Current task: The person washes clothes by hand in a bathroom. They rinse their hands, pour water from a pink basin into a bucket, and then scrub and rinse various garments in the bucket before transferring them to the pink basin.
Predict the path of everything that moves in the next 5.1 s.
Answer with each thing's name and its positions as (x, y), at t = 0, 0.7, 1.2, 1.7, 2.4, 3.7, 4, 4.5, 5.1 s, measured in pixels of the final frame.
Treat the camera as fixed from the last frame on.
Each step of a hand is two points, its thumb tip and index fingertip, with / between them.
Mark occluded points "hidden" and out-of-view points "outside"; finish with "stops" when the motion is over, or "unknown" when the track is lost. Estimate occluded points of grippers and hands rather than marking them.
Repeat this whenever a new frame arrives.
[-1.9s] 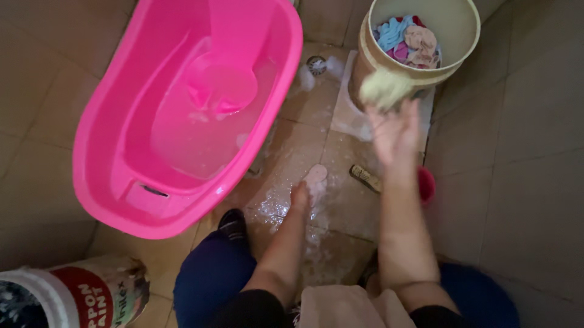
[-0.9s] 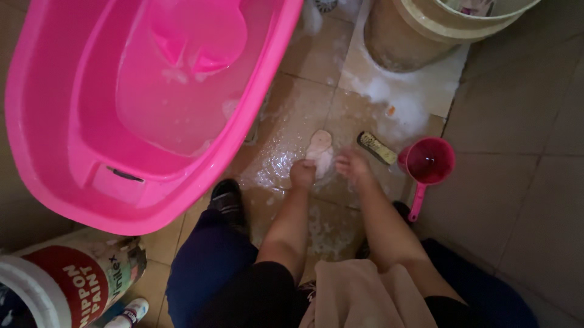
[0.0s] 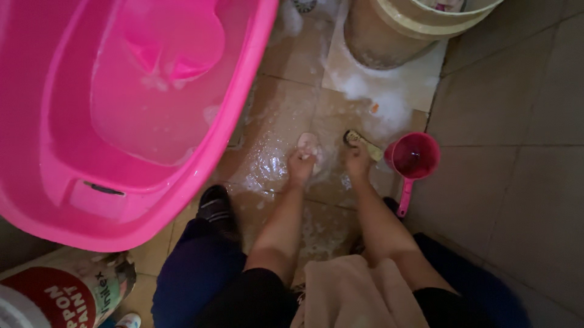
pink plastic baby bath basin: (139, 89) (139, 89) (139, 89) (139, 89) (139, 89) (139, 89) (139, 89) (143, 82) (96, 124)
small pale pink garment: (308, 149) (313, 132) (330, 144) (319, 127) (317, 128) outside stops
left hand: (313, 157)/(310, 152) (311, 122)/(324, 125) (326, 125)/(332, 130) (317, 123)/(325, 127) (318, 129)/(316, 114) (214, 58)/(209, 46) (68, 135)/(50, 136) (58, 166)/(67, 163) (160, 206)/(147, 199)
right hand: (352, 145)/(351, 139) (312, 135)/(317, 130) (325, 119)/(317, 133) (312, 125)/(311, 123) (321, 117)/(307, 119) (288, 84)/(281, 71) (235, 118)/(237, 116) (227, 108)/(227, 111) (229, 94)/(223, 93)

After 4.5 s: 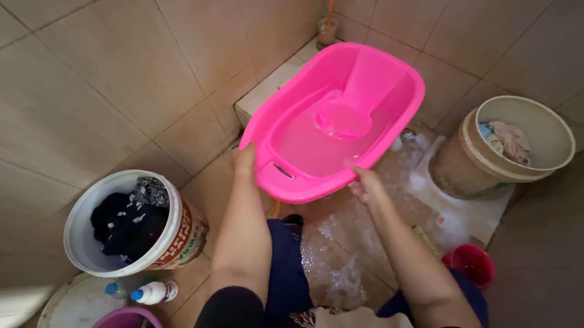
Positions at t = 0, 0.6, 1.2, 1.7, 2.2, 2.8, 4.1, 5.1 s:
pink plastic baby bath basin: (330, 125) (335, 125) (336, 113) (336, 117) (327, 69) (318, 56) (311, 110) (336, 125)
left hand: (252, 141)/(247, 144) (331, 178)/(328, 171) (364, 144)/(350, 140) (361, 110)/(354, 107) (316, 5)/outside (216, 17)/(212, 10) (283, 161)/(287, 154) (295, 214)/(289, 190)
right hand: (355, 164)/(352, 166) (386, 149)/(382, 147) (396, 137)/(391, 130) (394, 121)/(413, 102) (382, 98)/(402, 71) (388, 104)/(401, 74) (372, 161)/(386, 146) (347, 188)/(366, 168)

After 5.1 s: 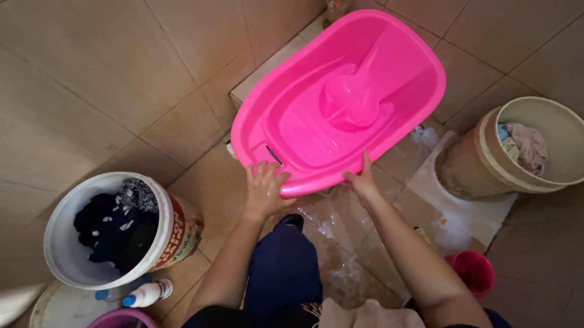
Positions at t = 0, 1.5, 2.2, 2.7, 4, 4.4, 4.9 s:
pink plastic baby bath basin: (336, 106) (321, 103) (321, 103) (321, 103) (319, 56) (318, 54) outside
pink water dipper with handle: (473, 272) (517, 246) (344, 87) (235, 7) outside (424, 10) outside
left hand: (292, 200)/(286, 175) (478, 213)/(476, 203) (318, 122)/(331, 122) (282, 107)/(295, 101) (266, 101)/(230, 108) (238, 125)/(233, 131) outside
right hand: (346, 172)/(366, 151) (452, 239)/(446, 242) (333, 116)/(332, 120) (289, 99)/(293, 93) (378, 103)/(384, 96) (384, 128)/(389, 123) (384, 89)/(387, 82)

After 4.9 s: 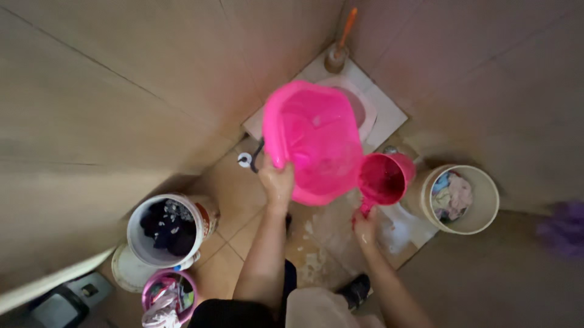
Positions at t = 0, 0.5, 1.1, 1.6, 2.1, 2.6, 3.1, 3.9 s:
pink plastic baby bath basin: (312, 141) (306, 102) (308, 101) (333, 139) (335, 157) (331, 154) (329, 148) (328, 143)
pink water dipper with handle: (384, 179) (387, 172) (390, 168) (421, 212) (418, 229) (396, 209) (376, 196) (476, 220)
left hand: (287, 159)/(281, 148) (315, 155)/(311, 151) (301, 167)/(298, 169) (313, 170)/(309, 164) (286, 175)/(278, 168) (273, 192)/(261, 200) (281, 199)/(254, 194) (459, 238)/(451, 247)
right hand: (357, 208)/(361, 204) (365, 204)/(368, 196) (364, 201)/(367, 193) (391, 238)/(395, 233) (397, 255)/(400, 248) (382, 239)/(383, 232) (362, 225)/(363, 216) outside

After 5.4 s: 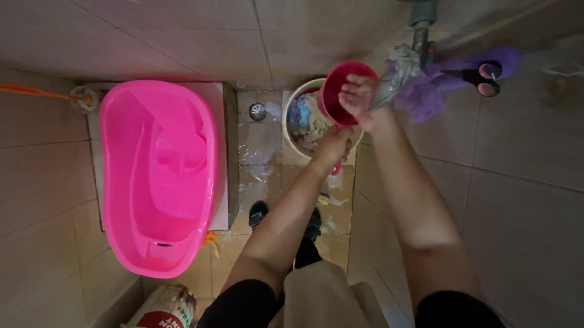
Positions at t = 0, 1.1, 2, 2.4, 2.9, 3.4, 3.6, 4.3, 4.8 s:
pink water dipper with handle: (347, 91) (370, 93) (364, 93) (367, 99) (372, 96) (321, 105) (263, 124) (172, 169) (165, 182)
left hand: (350, 131)/(351, 131) (327, 143)/(334, 140) (320, 150)/(323, 149) (318, 155)/(321, 155) (308, 159)/(311, 158) (279, 161)/(283, 158) (248, 168)/(258, 162) (194, 191)/(199, 190) (191, 193)/(193, 184)
right hand: (361, 84)/(356, 80) (359, 119)/(350, 127) (356, 124)/(355, 130) (353, 127)/(355, 134) (357, 125)/(357, 130) (300, 146)/(306, 147) (249, 162)/(250, 158) (175, 206)/(178, 210) (155, 218)/(162, 219)

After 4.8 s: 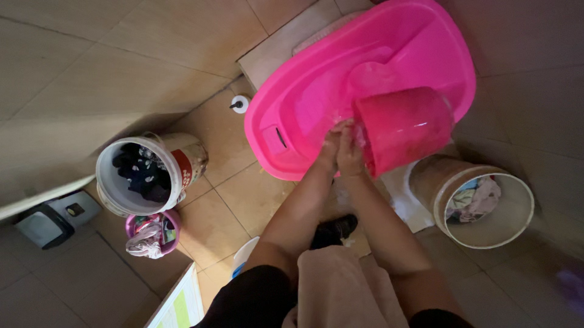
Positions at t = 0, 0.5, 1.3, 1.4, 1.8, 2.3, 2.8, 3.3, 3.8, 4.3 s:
pink plastic baby bath basin: (358, 87) (360, 92) (367, 102) (376, 112) (389, 122) (409, 100) (422, 102) (410, 103) (344, 94) (346, 104)
pink water dipper with handle: (401, 128) (445, 145) (459, 103) (462, 93) (453, 70) (438, 54) (434, 46) (475, 57) (433, 117) (416, 152)
left hand: (344, 127)/(354, 123) (283, 154)/(261, 156) (264, 156)/(265, 155) (269, 160)/(269, 162) (304, 188)/(307, 189) (323, 189)/(326, 190) (340, 189)/(342, 190) (327, 187)/(332, 186) (253, 155)/(244, 153) (263, 159)/(244, 152)
right hand: (344, 128)/(338, 131) (396, 151)/(401, 148) (389, 124)/(402, 125) (387, 122)/(402, 129) (382, 120)/(394, 129) (377, 115)/(382, 122) (382, 112)/(393, 117) (405, 114)/(409, 120) (380, 142)/(391, 140) (373, 164)/(378, 163)

